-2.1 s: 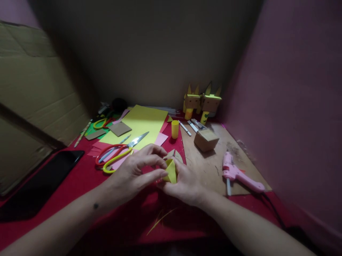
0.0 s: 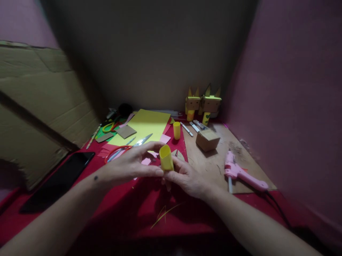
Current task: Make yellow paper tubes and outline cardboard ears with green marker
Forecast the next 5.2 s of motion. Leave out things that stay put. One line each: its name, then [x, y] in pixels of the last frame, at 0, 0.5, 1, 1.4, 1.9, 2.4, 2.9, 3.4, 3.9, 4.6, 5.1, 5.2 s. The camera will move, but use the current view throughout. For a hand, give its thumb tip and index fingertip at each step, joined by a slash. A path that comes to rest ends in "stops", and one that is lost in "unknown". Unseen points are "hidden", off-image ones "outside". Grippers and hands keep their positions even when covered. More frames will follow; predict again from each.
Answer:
yellow paper tube: [167, 159] [164, 158] [163, 159] [159, 158] [159, 160] [164, 165] stops
left hand: [163, 170]/[168, 149] [171, 164]/[170, 158] [168, 156]/[167, 153] [165, 158]/[164, 151] [167, 169]/[164, 160] [167, 170]/[167, 167] [169, 172]/[167, 171] [166, 175]/[166, 162] [166, 169]/[165, 164] [165, 171]/[165, 166] [163, 173]/[164, 166] [166, 174]/[164, 167]
right hand: [159, 173]/[158, 169] [160, 170]/[161, 169] [161, 171]/[159, 167] [161, 176]/[159, 160] [172, 166]/[169, 150] [161, 169]/[160, 161] [162, 167]/[163, 164] [165, 169]/[165, 154] [170, 171]/[164, 160] [167, 174]/[156, 160] [168, 171]/[162, 157] [169, 171]/[163, 154]

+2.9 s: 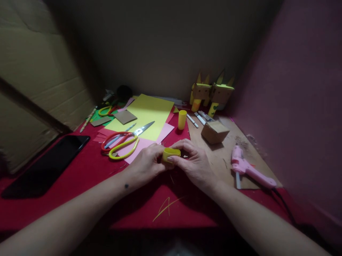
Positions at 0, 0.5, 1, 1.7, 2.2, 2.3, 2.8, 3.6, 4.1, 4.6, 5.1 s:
left hand: [174, 162]/[171, 162] [170, 165]/[170, 152] [170, 160]/[169, 154] [169, 162]/[168, 156] [167, 164]/[168, 157] [170, 165]/[167, 158] [173, 163]/[170, 157] [167, 165]/[171, 160] [166, 169]/[175, 155] [167, 171]/[173, 145] [166, 166]/[171, 150]
right hand: [168, 158]/[169, 154] [170, 160]/[170, 143] [174, 162]/[168, 149] [171, 165]/[161, 149] [173, 162]/[167, 147] [173, 162]/[168, 143] [171, 161]/[164, 144] [174, 170]/[172, 144] [171, 175]/[173, 142] [171, 177]/[171, 144] [177, 175]/[175, 141]

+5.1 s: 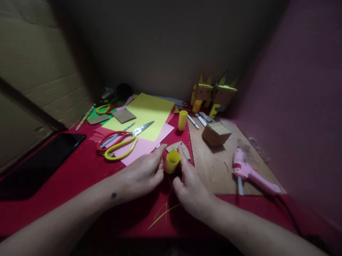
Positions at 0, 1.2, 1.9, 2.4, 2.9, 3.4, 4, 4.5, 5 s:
yellow paper tube: [172, 162] [174, 155] [159, 149] [160, 161] [161, 161] [162, 162] [161, 162] [161, 162] [159, 166]
yellow paper tube: [182, 120] [182, 120] [184, 119] [173, 159] [174, 159] [175, 160] [175, 160] [191, 157] [189, 163]
left hand: [165, 168]/[171, 151] [181, 158]/[182, 148] [160, 154]/[165, 147] [161, 169]/[168, 159] [163, 174]/[168, 165] [160, 176]/[171, 164] [159, 174]/[170, 159] [155, 167]/[166, 155] [170, 140]/[169, 135]
right hand: [176, 178]/[175, 143] [174, 169]/[167, 147] [178, 114]/[179, 113] [167, 168]/[166, 158] [165, 171]/[166, 161] [167, 174]/[168, 159] [169, 173]/[168, 153] [189, 159]/[184, 149] [188, 159]/[174, 152]

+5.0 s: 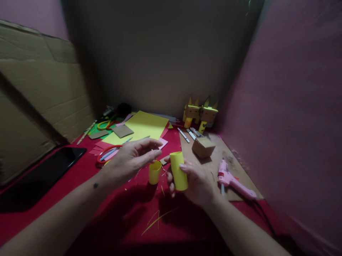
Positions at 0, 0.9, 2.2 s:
yellow paper tube: [154, 173] [156, 164] [163, 174]
left hand: [164, 152]/[163, 148] [160, 167]/[159, 147] [176, 163]/[175, 162]

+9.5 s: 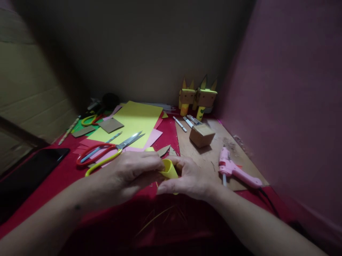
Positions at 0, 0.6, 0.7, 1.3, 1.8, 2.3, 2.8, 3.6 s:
yellow paper tube: [150, 151] [150, 151] [150, 151] [150, 151] [151, 161] [147, 163] [145, 163] [153, 161]
yellow paper tube: [169, 171] [165, 167] [163, 165] [174, 155] [172, 156] [167, 157] stops
left hand: [161, 175]/[160, 182] [159, 168]/[155, 173] [159, 164]/[160, 154] [153, 146]/[146, 142] [152, 152]/[151, 141] [150, 159]/[159, 152] [149, 168]/[155, 145] [160, 170]/[157, 155]
right hand: [154, 196]/[160, 178] [152, 185]/[158, 178] [153, 180]/[156, 174] [166, 158]/[166, 148] [165, 159]/[166, 150] [166, 166]/[162, 155] stops

